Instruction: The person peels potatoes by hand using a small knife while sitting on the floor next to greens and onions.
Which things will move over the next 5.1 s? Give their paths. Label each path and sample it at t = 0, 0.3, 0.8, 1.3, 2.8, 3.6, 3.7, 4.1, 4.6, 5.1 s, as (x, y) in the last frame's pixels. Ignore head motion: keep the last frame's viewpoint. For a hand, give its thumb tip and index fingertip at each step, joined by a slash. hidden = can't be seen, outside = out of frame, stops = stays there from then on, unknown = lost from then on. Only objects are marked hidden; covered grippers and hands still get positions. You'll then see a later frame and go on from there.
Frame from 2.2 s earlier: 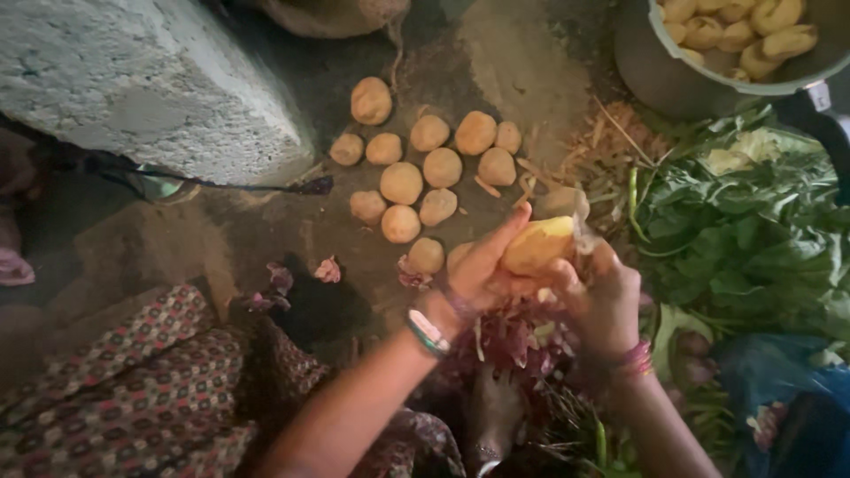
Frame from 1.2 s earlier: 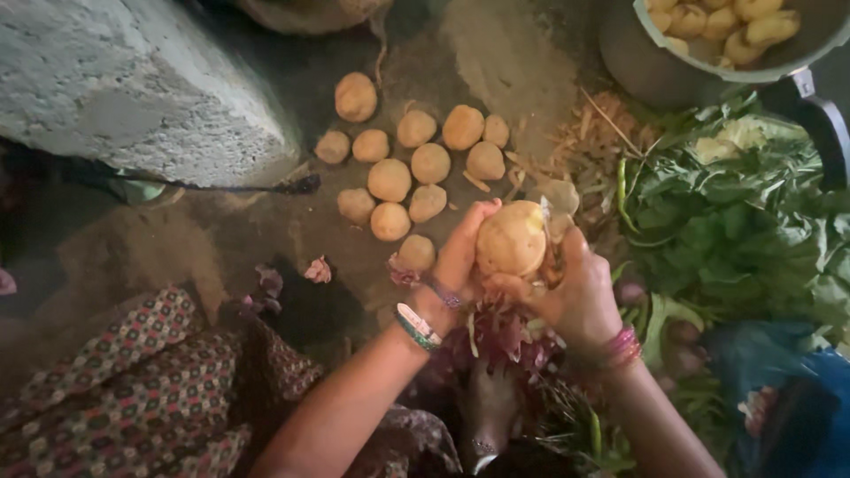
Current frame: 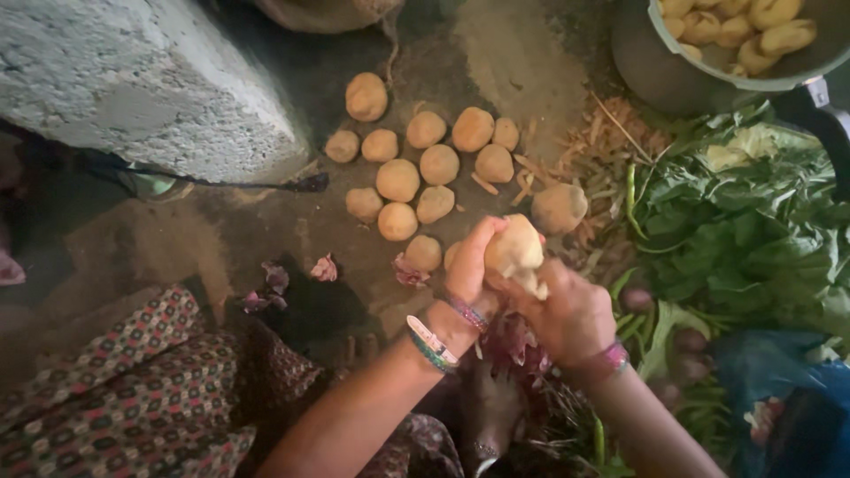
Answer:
small knife: (523, 279) (551, 228) (555, 222) (553, 233) (550, 259) (504, 286) (568, 260) (551, 224) (497, 285) (503, 275)
large potato: (514, 247) (521, 249) (528, 249) (522, 250) (523, 248) (517, 252) (538, 242) (519, 252) (507, 248) (517, 232)
left hand: (499, 218)/(527, 222) (510, 218)/(533, 217) (512, 219)/(535, 218) (511, 227)/(531, 219) (511, 222)/(529, 217) (503, 219)/(526, 218) (514, 219)/(533, 210) (515, 213)/(535, 228) (491, 216)/(508, 234) (500, 190)/(525, 212)
right hand: (508, 290)/(539, 281) (509, 287)/(543, 258) (506, 287)/(540, 247) (519, 291)/(546, 260) (508, 295)/(545, 268) (507, 294)/(531, 270) (541, 277)/(543, 271) (505, 282)/(541, 241) (502, 298)/(524, 286) (508, 282)/(529, 272)

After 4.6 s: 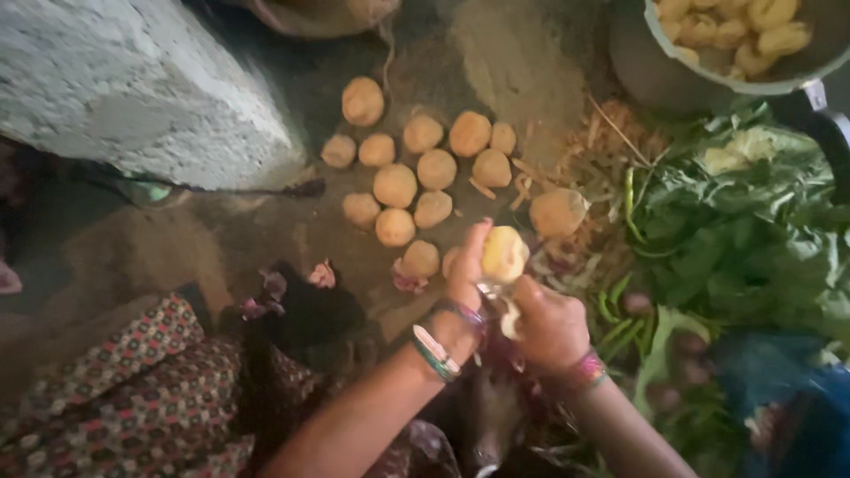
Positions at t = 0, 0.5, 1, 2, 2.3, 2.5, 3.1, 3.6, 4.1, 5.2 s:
small knife: (494, 291) (501, 281) (608, 268) (555, 249) (531, 236) (547, 230) (552, 232) (557, 255) (542, 236) (529, 248)
large potato: (503, 254) (513, 237) outside hidden hidden hidden hidden hidden hidden hidden
small round potato: (491, 167) (491, 167) (491, 167) (529, 165) (522, 231) (530, 243) (522, 240) (519, 234) (507, 242) (501, 248)
left hand: (487, 222)/(504, 239) (495, 196)/(520, 217) (570, 20)/(574, 21) (486, 188)/(497, 183) (503, 231)/(515, 230) (518, 239)/(527, 241) (519, 224)/(532, 220) (509, 217)/(524, 216) (508, 204)/(531, 227) (499, 220)/(518, 227)
right hand: (499, 304)/(521, 291) (506, 287)/(526, 277) (607, 286)/(586, 293) (559, 251)/(543, 256) (501, 285)/(515, 259) (500, 286)/(523, 247) (508, 277)/(537, 255) (533, 267)/(542, 263) (511, 277)/(522, 254) (484, 286)/(525, 264)

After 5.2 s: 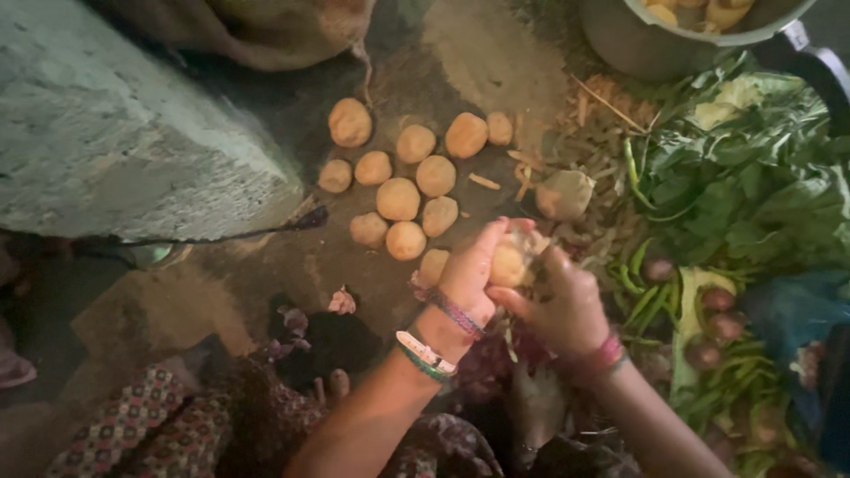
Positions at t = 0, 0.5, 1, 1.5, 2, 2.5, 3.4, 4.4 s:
small knife: (534, 248) (535, 227) (543, 231) (533, 232) (532, 224) (553, 250) (524, 255) (544, 228)
small round potato: (509, 262) (518, 253) (518, 259) (515, 258) (518, 255) (522, 242) (524, 227) (515, 231)
left hand: (499, 224)/(519, 228) (512, 223)/(531, 223) (513, 227)/(535, 231) (506, 225)/(526, 225) (512, 227)/(529, 230) (520, 241)/(526, 212) (510, 220)/(510, 209) (512, 226)/(519, 199)
right hand: (495, 294)/(533, 265) (500, 287)/(540, 261) (503, 292)/(533, 256) (500, 284)/(531, 260) (503, 285)/(531, 244) (534, 273)/(552, 254) (514, 266)/(533, 259) (508, 268)/(537, 226)

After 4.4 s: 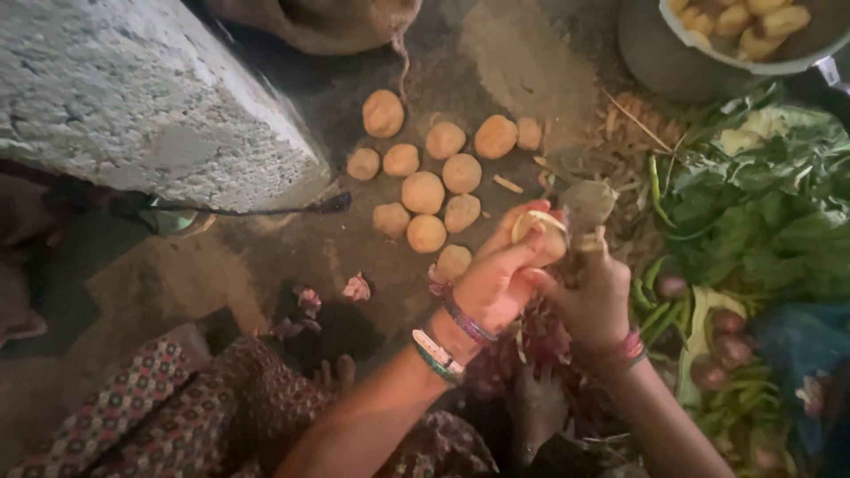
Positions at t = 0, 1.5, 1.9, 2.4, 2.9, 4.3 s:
small knife: (568, 236) (564, 244) (557, 249) (556, 279) (555, 304) (559, 245)
small round potato: (541, 236) (533, 238) (535, 251) (630, 94) hidden hidden
oval brown potato: (495, 137) (495, 137) (495, 137) (495, 137) (495, 137) (533, 252)
left hand: (539, 231)/(547, 206) (530, 219)/(557, 204) (535, 224)/(549, 227) (575, 74)/(606, 52) (494, 110)/(488, 101) (518, 211)/(537, 223)
right hand: (529, 273)/(560, 234) (519, 274)/(565, 257) (517, 272)/(561, 267) (568, 279)/(559, 293) (593, 272)/(559, 286) (513, 287)/(550, 263)

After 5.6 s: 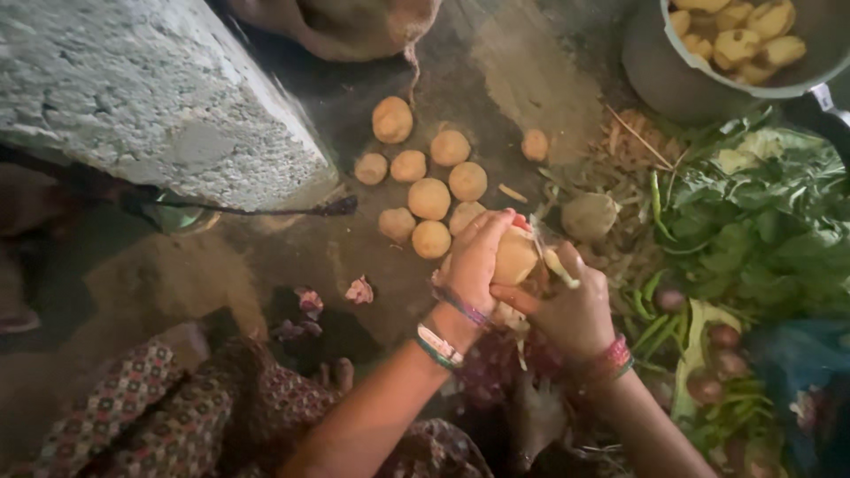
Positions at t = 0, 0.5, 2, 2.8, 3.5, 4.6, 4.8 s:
small knife: (539, 242) (542, 230) (541, 242) (551, 229) (548, 230) (550, 249) (524, 266)
oval brown potato: (514, 255) (519, 249) (521, 250) (526, 242) (524, 246) (526, 243) (532, 235)
left hand: (498, 215)/(513, 224) (506, 216)/(518, 219) (509, 211)/(528, 225) (514, 211)/(533, 218) (521, 205)/(536, 217) (518, 207)/(521, 220) (514, 208)/(519, 216)
right hand: (505, 286)/(535, 274) (505, 283)/(546, 279) (505, 284)/(539, 274) (509, 277)/(543, 266) (510, 281)/(554, 267) (518, 267)/(552, 260) (516, 267)/(542, 269)

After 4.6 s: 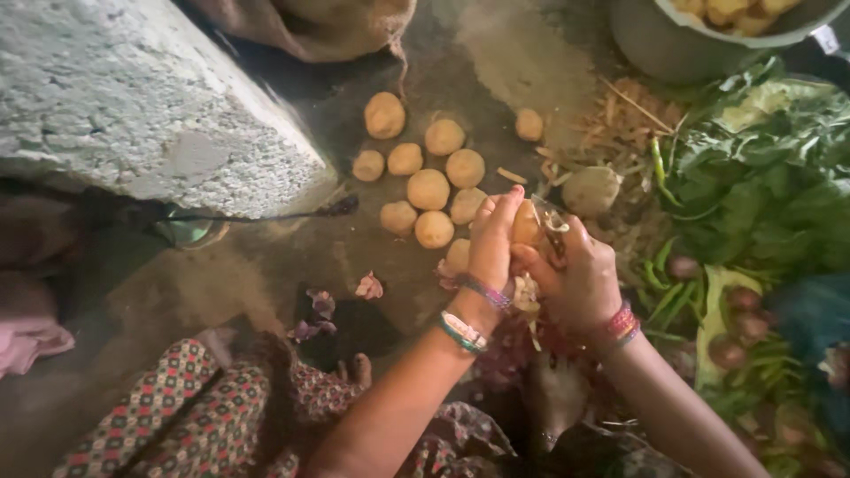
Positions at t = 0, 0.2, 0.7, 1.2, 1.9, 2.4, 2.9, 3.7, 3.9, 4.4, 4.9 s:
small knife: (550, 228) (525, 247) (514, 259) (556, 222) (551, 212) (539, 242) (542, 228) (508, 257) (541, 218) (552, 209) (510, 250)
left hand: (514, 189)/(518, 202) (510, 190)/(516, 198) (503, 195)/(516, 198) (519, 191)/(527, 191) (511, 191)/(524, 185) (495, 193)/(517, 194) (501, 195)/(518, 198) (496, 199)/(516, 207) (514, 201)/(530, 213) (521, 194)/(541, 203) (498, 200)/(515, 205)
right hand: (519, 249)/(553, 239) (517, 249)/(544, 249) (516, 257)/(534, 256) (531, 249)/(556, 225) (512, 265)/(554, 252) (510, 263)/(541, 235) (505, 262)/(532, 232) (504, 267)/(527, 254) (509, 266)/(543, 233) (538, 243)/(556, 244) (511, 259)/(535, 260)

